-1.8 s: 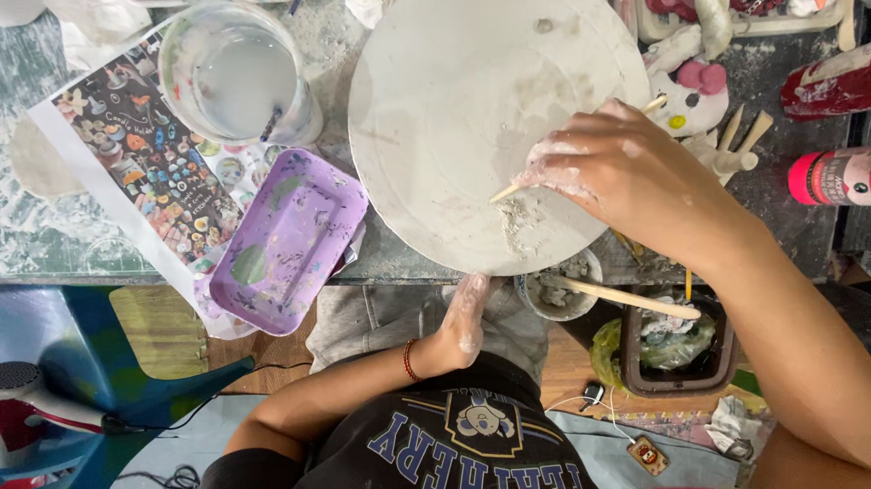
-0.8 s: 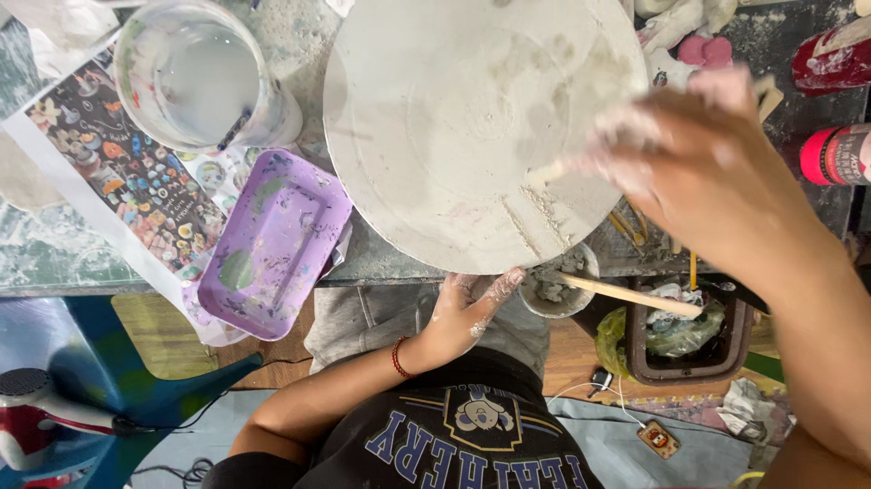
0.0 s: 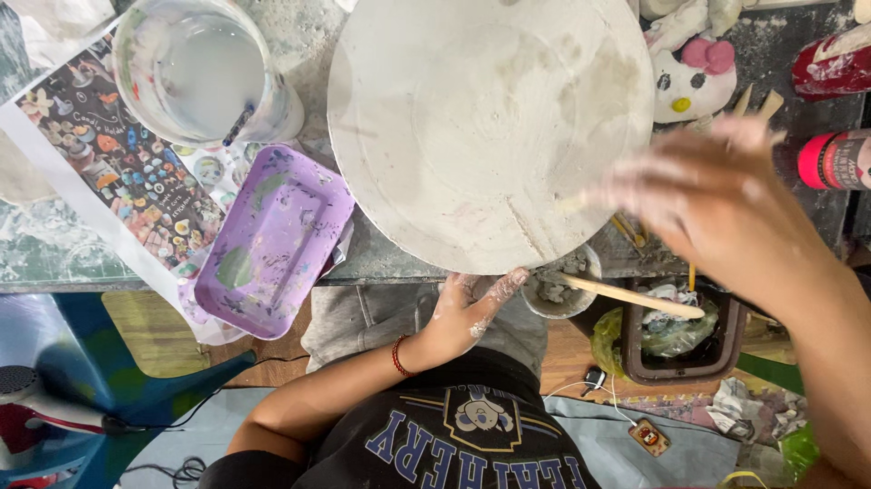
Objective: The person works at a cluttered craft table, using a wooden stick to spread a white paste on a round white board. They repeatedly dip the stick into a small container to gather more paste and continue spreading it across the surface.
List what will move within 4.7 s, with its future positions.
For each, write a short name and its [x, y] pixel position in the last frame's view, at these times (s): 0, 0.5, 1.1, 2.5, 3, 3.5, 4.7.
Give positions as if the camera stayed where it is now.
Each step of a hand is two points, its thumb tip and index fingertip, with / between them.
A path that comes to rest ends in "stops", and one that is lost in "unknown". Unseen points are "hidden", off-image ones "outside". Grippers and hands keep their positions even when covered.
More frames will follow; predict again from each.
wooden knife-shaped sculpting tool: [653, 174] [637, 187] [627, 133] [647, 131] [670, 191] [671, 208] [641, 215]
left hand: [520, 283]/[521, 264] [515, 280]/[516, 258] [500, 283]/[501, 258] [503, 285]/[509, 267] [507, 287]/[507, 264] [473, 287]/[485, 268] [521, 284]/[522, 256]
right hand: [628, 197]/[603, 198] [611, 208]/[583, 212] [579, 164]/[568, 167] [603, 163]/[607, 153] [623, 211]/[616, 217] [629, 244]/[620, 230] [601, 246]/[593, 242]

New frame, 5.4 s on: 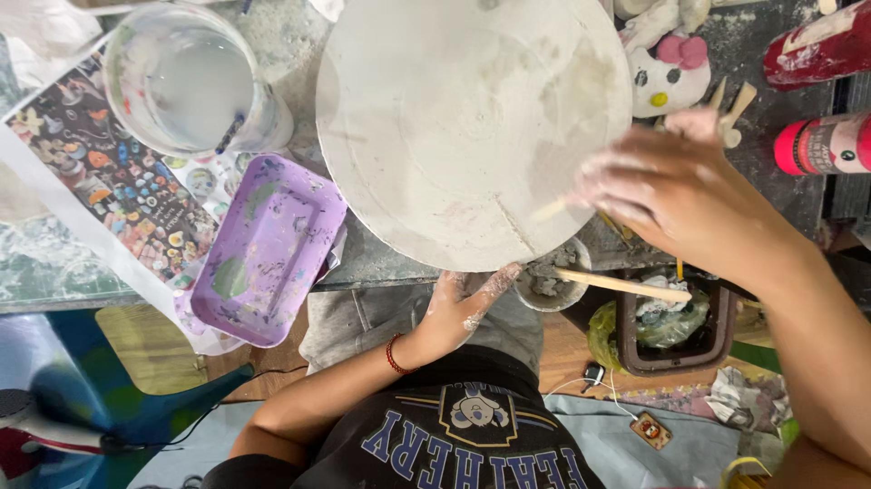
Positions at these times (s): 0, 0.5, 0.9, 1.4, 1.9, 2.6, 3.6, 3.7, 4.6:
wooden knife-shaped sculpting tool: [626, 177] [615, 197] [577, 151] [611, 187] [611, 217] [632, 192] [538, 117] [538, 137] [597, 139]
small cup of gray clay paste: [553, 274] [553, 274] [553, 274] [553, 274] [553, 274] [553, 274] [555, 287] [555, 291] [757, 259]
long wooden spatula with rounded end: [622, 284] [622, 284] [622, 284] [622, 284] [622, 284] [622, 284] [635, 307] [636, 317] outside
left hand: [513, 279]/[513, 253] [517, 288]/[510, 255] [498, 295]/[490, 260] [498, 293]/[492, 269] [508, 308]/[499, 256] [535, 327]/[498, 235] [536, 332]/[521, 246] [536, 337]/[522, 248] [741, 307]/[760, 205]
right hand: [583, 204]/[580, 195] [581, 226]/[561, 226] [567, 172]/[544, 171] [573, 215]/[565, 203] [590, 250]/[563, 253] [583, 225]/[577, 216] [531, 139]/[491, 136] [536, 164]/[480, 144] [783, 325]/[771, 280]

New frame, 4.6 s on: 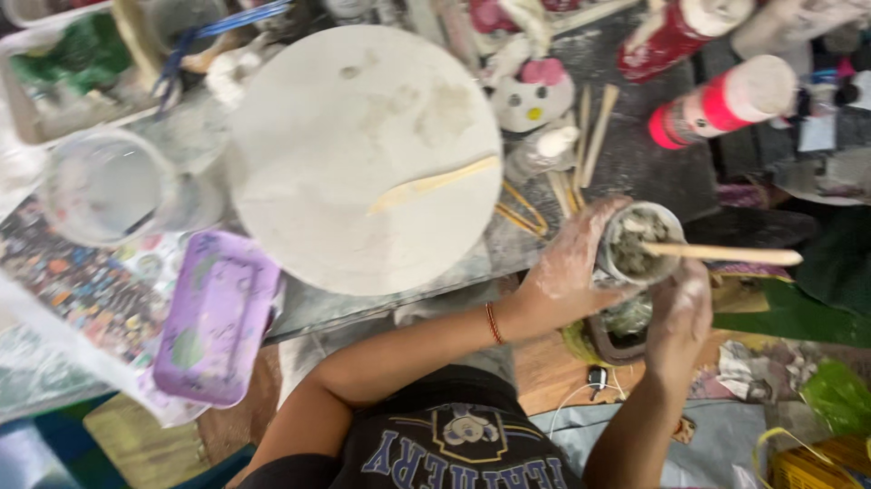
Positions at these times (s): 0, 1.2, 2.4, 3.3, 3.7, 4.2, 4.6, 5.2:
wooden knife-shaped sculpting tool: [433, 182] [433, 182] [734, 223] [731, 225] [729, 245] [603, 311] [390, 269] [359, 246]
small cup of gray clay paste: [640, 243] [642, 211] [642, 211] [642, 211] [658, 229] [548, 282] [402, 240] [375, 229]
long wooden spatula with rounded end: [721, 253] [715, 220] [715, 220] [715, 220] [755, 235] [647, 289] [462, 211] [429, 188]
left hand: [641, 289]/[620, 197] [473, 262]/[483, 223] [624, 240]/[646, 199] [649, 262]/[654, 173] [655, 280]/[660, 168] [553, 349]/[512, 229] [433, 277]/[311, 208] [404, 280]/[293, 210]
right hand: [697, 296]/[682, 257] [538, 237]/[530, 218] [718, 232]/[727, 230] [727, 250]/[732, 247] [706, 262]/[739, 262] [630, 329]/[641, 305] [459, 263]/[438, 242] [389, 237]/[394, 230]

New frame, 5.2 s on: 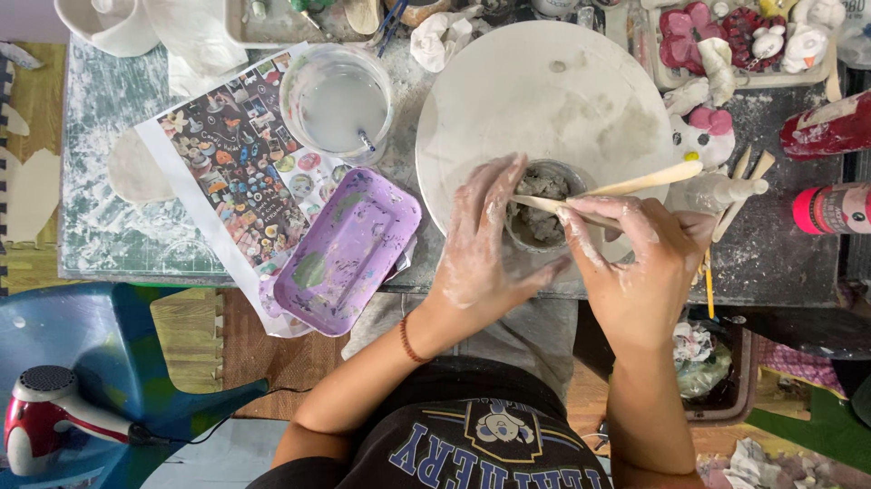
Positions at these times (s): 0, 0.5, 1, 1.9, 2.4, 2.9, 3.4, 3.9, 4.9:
wooden knife-shaped sculpting tool: [578, 212] [590, 218] [615, 220] [588, 218] [596, 215] [576, 204] [693, 276] [788, 249] [762, 257]
clay-smeared wooden modeling tool: [705, 247] [705, 247] [705, 247] [705, 247] [705, 247] [705, 247] [705, 247] [705, 247] [661, 276]
left hand: [562, 261]/[519, 159] [527, 215]/[533, 194] [531, 234]/[557, 203] [504, 201]/[517, 175] [504, 211]/[521, 190] [498, 195]/[509, 178] [599, 271]/[607, 269] [653, 290]/[694, 255] [568, 258]/[576, 238]
right hand: [568, 216]/[581, 211] [592, 227]/[598, 209] [578, 227]/[621, 220] [618, 234]/[611, 208] [553, 217]/[593, 205] [550, 220]/[564, 217] [654, 285]/[672, 298] [700, 258]/[718, 257] [696, 291]/[701, 268]

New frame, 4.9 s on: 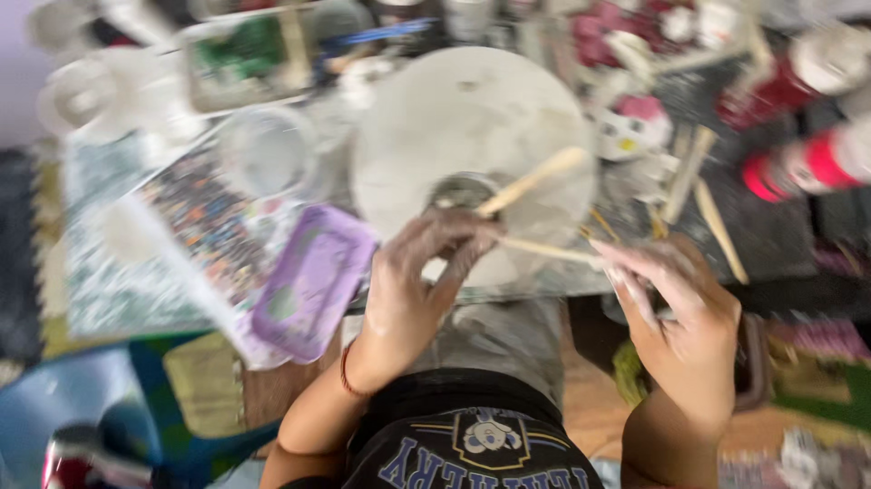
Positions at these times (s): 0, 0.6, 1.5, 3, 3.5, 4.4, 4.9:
clay-smeared wooden modeling tool: [558, 253] [484, 198] [494, 200] [464, 209] [454, 202] [476, 206] [484, 206]
left hand: [484, 248]/[486, 229] [401, 209]/[406, 187] [427, 206]/[430, 186] [373, 204]/[377, 184] [369, 211]/[370, 195] [391, 215]/[395, 189] [396, 215]/[400, 193]
right hand: [616, 267]/[612, 244] [494, 208]/[512, 199] [488, 206]/[514, 196] [522, 227]/[504, 203] [492, 209]/[500, 194] [522, 221]/[511, 196] [527, 219]/[521, 201]

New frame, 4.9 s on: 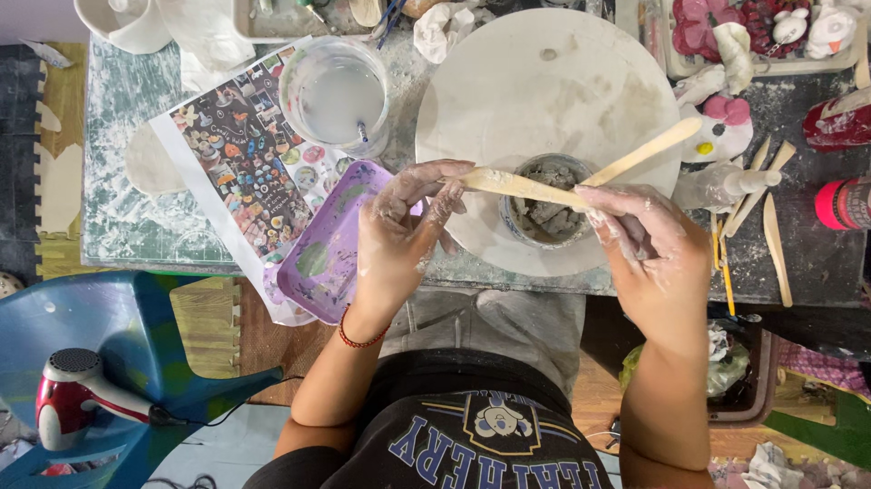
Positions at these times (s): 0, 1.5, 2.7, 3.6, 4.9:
clay-smeared wooden modeling tool: [551, 194] [569, 198] [552, 189] [579, 193] [570, 192]
left hand: [456, 193]/[462, 169] [478, 193]/[478, 170] [464, 192]/[468, 165] [499, 205]/[503, 186] [476, 204]/[480, 188]
right hand: [597, 214]/[595, 194] [598, 220]/[591, 190] [605, 209]/[608, 192] [581, 204]/[603, 179] [589, 198]/[619, 188]

